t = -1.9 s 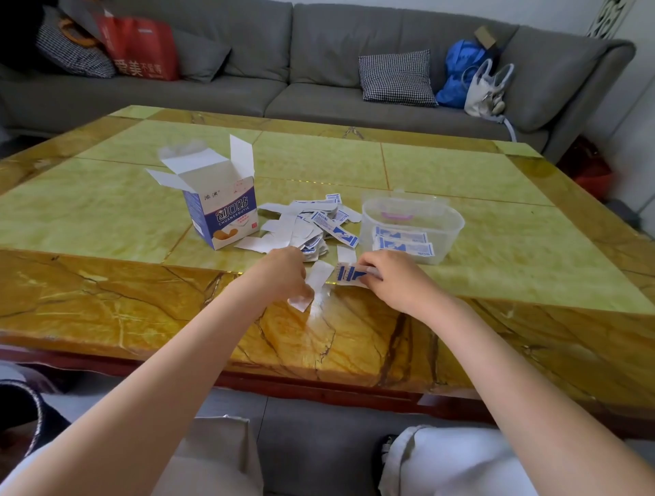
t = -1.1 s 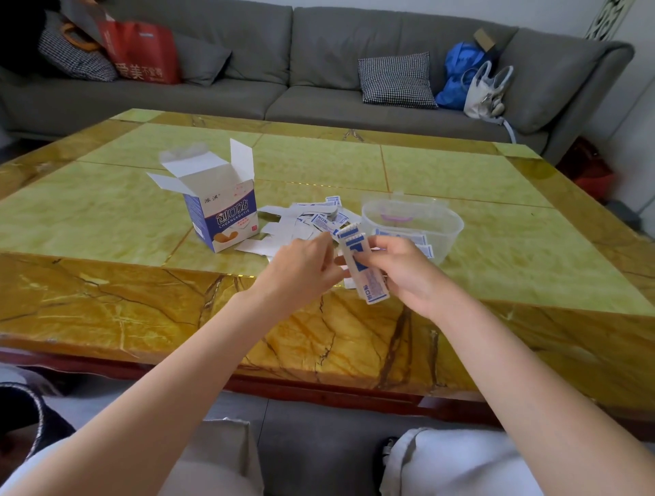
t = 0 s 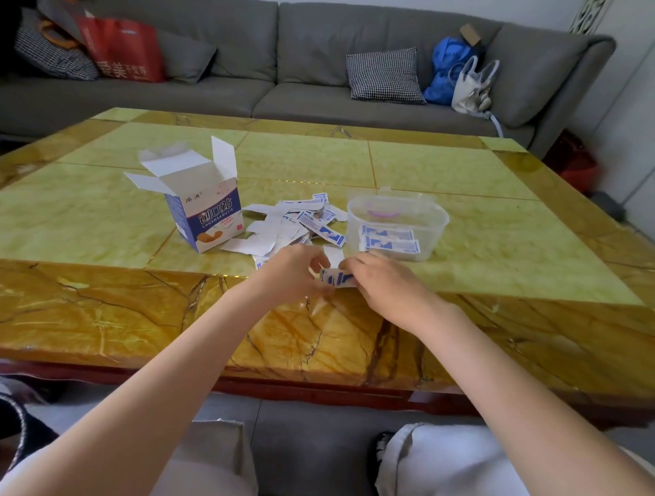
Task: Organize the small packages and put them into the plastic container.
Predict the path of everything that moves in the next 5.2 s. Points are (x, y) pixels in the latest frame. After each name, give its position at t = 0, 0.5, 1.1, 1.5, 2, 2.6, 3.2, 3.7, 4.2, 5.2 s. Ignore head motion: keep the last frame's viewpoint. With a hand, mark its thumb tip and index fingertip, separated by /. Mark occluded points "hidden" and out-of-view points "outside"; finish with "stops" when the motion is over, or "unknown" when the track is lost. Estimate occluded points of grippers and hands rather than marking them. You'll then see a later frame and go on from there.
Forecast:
stack of blue-and-white bandage packets: (341, 277) (361, 280) (357, 277) (397, 193) (403, 231) (403, 234) (389, 236) stops
stack of blue-and-white bandage packets: hidden hidden hidden hidden hidden hidden hidden (293, 242) (300, 217) (316, 229)
left hand: (334, 287)/(327, 265) (332, 278)/(332, 270) (328, 275)/(332, 268) (359, 188)/(357, 181) (362, 212)/(365, 210) (395, 210)/(376, 221) (286, 249)/(272, 232) (289, 271)/(290, 251) (273, 223)/(276, 211) (294, 231)/(297, 230)
right hand: (356, 270)/(335, 255) (377, 281)/(373, 274) (379, 277)/(369, 280) (421, 192)/(415, 188) (421, 219)/(428, 218) (415, 219)/(413, 229) (318, 234)/(314, 246) (328, 249)/(302, 227) (310, 216)/(314, 224) (316, 222)/(313, 227)

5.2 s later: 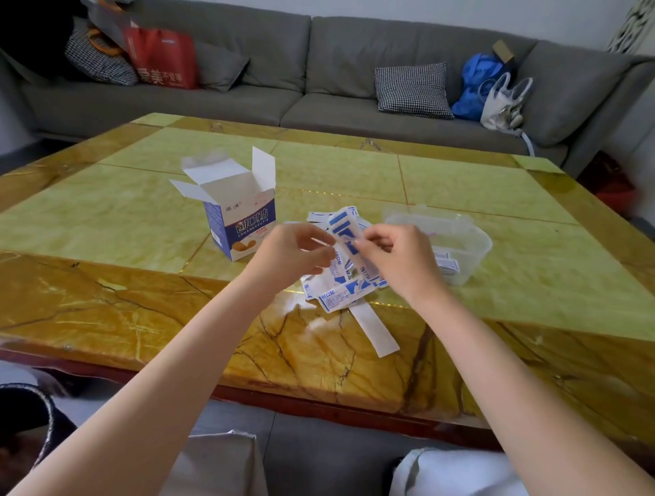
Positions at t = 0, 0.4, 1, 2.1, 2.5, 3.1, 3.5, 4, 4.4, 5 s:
stack of blue-and-white bandage packets: (355, 245) (379, 295) (357, 263) (371, 280) (382, 262) (380, 290) (370, 268) (423, 270) (419, 273) (384, 271)
left hand: (333, 247)/(335, 245) (344, 292)/(338, 282) (333, 269)/(337, 258) (338, 297)/(340, 262) (336, 261)/(331, 269) (339, 293)/(333, 290) (358, 257)/(348, 251) (360, 257)/(383, 236) (369, 262)/(373, 259) (369, 283)/(367, 264)
right hand: (355, 238)/(352, 243) (375, 283)/(380, 283) (356, 254)/(360, 256) (391, 274)/(384, 281) (382, 258)/(378, 261) (376, 285)/(374, 290) (368, 269)/(363, 265) (432, 271)/(432, 275) (421, 272)/(417, 275) (402, 271)/(392, 260)

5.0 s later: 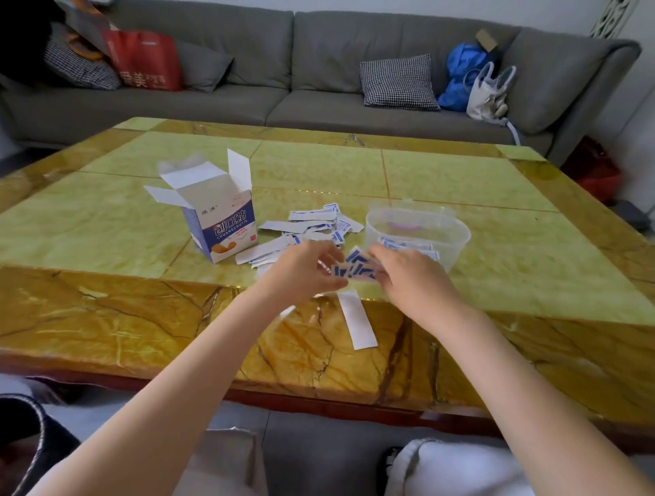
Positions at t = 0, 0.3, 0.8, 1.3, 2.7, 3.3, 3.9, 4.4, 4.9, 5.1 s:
stack of blue-and-white bandage packets: (360, 267) (368, 285) (376, 284) (369, 283) (412, 236) (412, 250) (413, 248) (416, 250) (408, 251) (408, 251)
left hand: (346, 279)/(344, 260) (349, 287)/(348, 276) (353, 280)/(352, 274) (338, 267)/(345, 263) (384, 211)/(388, 217) (400, 232)/(402, 252) (404, 217)/(388, 240) (405, 218)/(389, 239) (341, 224)/(333, 223) (313, 271)/(306, 252)
right hand: (378, 265)/(368, 255) (385, 281)/(381, 272) (398, 286)/(387, 278) (394, 284)/(381, 281) (444, 228)/(438, 231) (411, 228)/(402, 242) (423, 245)/(426, 246) (414, 226)/(427, 247) (369, 234)/(384, 252) (339, 312)/(360, 298)

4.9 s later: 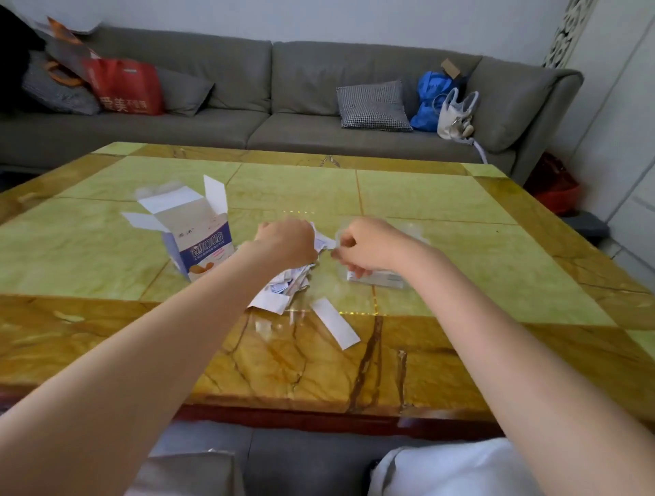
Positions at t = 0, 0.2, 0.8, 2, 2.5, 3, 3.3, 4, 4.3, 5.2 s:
stack of blue-and-white bandage packets: hidden hidden (277, 274) (353, 273) (337, 260) (321, 261) (290, 268) (315, 298) (305, 305) (313, 279)
white-backed bandage packet: (335, 323) (337, 330) (320, 320) (328, 317) hidden hidden hidden hidden hidden hidden
left hand: (311, 244)/(304, 243) (287, 290)/(280, 271) (266, 277)/(260, 280) (324, 317)/(328, 302) (308, 299)/(309, 295) (289, 289)/(273, 272) (283, 277)/(279, 261) (286, 292)/(285, 274) (278, 295)/(275, 282) (279, 274)/(274, 274)
right hand: (335, 252)/(350, 269) (310, 328)/(330, 314) (279, 288)/(275, 268) (363, 265)/(358, 255) (346, 263)/(357, 259) (319, 275)/(316, 254) (284, 268)/(286, 278) (320, 295)/(320, 301) (309, 304)/(317, 310) (314, 288)/(320, 282)

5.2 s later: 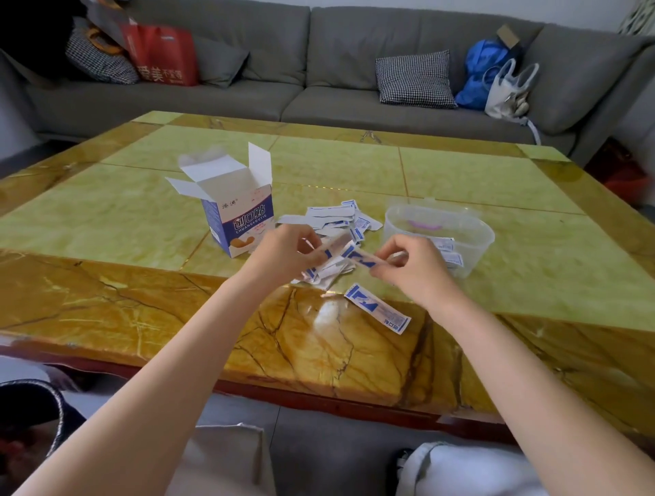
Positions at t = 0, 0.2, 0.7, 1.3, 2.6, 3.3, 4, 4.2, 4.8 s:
stack of blue-and-white bandage packets: (365, 259) (354, 272) (385, 291) (360, 267) (364, 247) (364, 242) (361, 264) (361, 263) (356, 244)
left hand: (327, 252)/(322, 251) (336, 262)/(350, 261) (363, 296)/(363, 280) (298, 257)/(279, 238) (266, 243)/(260, 249) (327, 261)/(332, 251) (305, 280)/(301, 276) (329, 308)/(326, 282) (291, 224)/(295, 233)
right hand: (365, 269)/(373, 263) (366, 279)/(376, 277) (400, 292)/(383, 283) (375, 264)/(360, 249) (355, 242)/(349, 237) (360, 234)/(357, 230) (357, 257)/(350, 255) (357, 256)/(350, 254) (351, 245)/(344, 234)

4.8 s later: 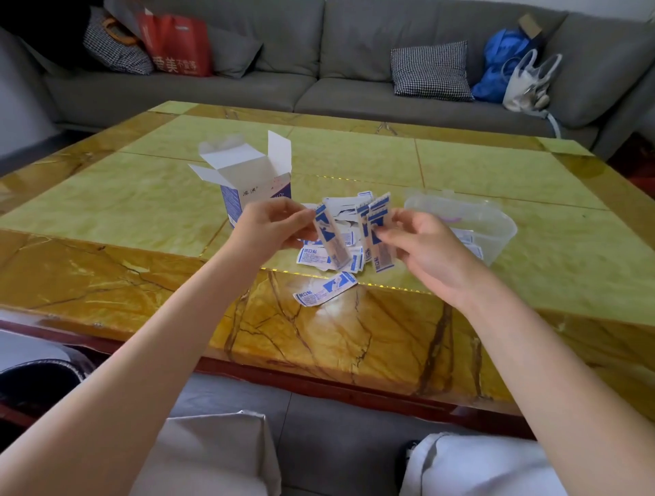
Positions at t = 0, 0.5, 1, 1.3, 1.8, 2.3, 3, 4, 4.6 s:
stack of blue-and-white bandage packets: (378, 233) (359, 265) (369, 248) (403, 245) (381, 249) (370, 274) (363, 271) (391, 276) (389, 280)
left hand: (312, 212)/(317, 220) (319, 298)/(303, 277) (356, 258)/(351, 254) (330, 250)/(328, 234) (346, 229)/(337, 235) (332, 266)/(327, 248) (346, 274)/(352, 263) (365, 263)/(357, 260) (345, 265)/(357, 267)
right hand: (372, 234)/(365, 222) (364, 267)/(363, 268) (363, 245)/(352, 235) (400, 235)/(410, 216) (376, 245)/(369, 242) (379, 267)/(372, 268) (374, 264)/(364, 251) (416, 276)/(394, 266) (417, 273)/(391, 262)

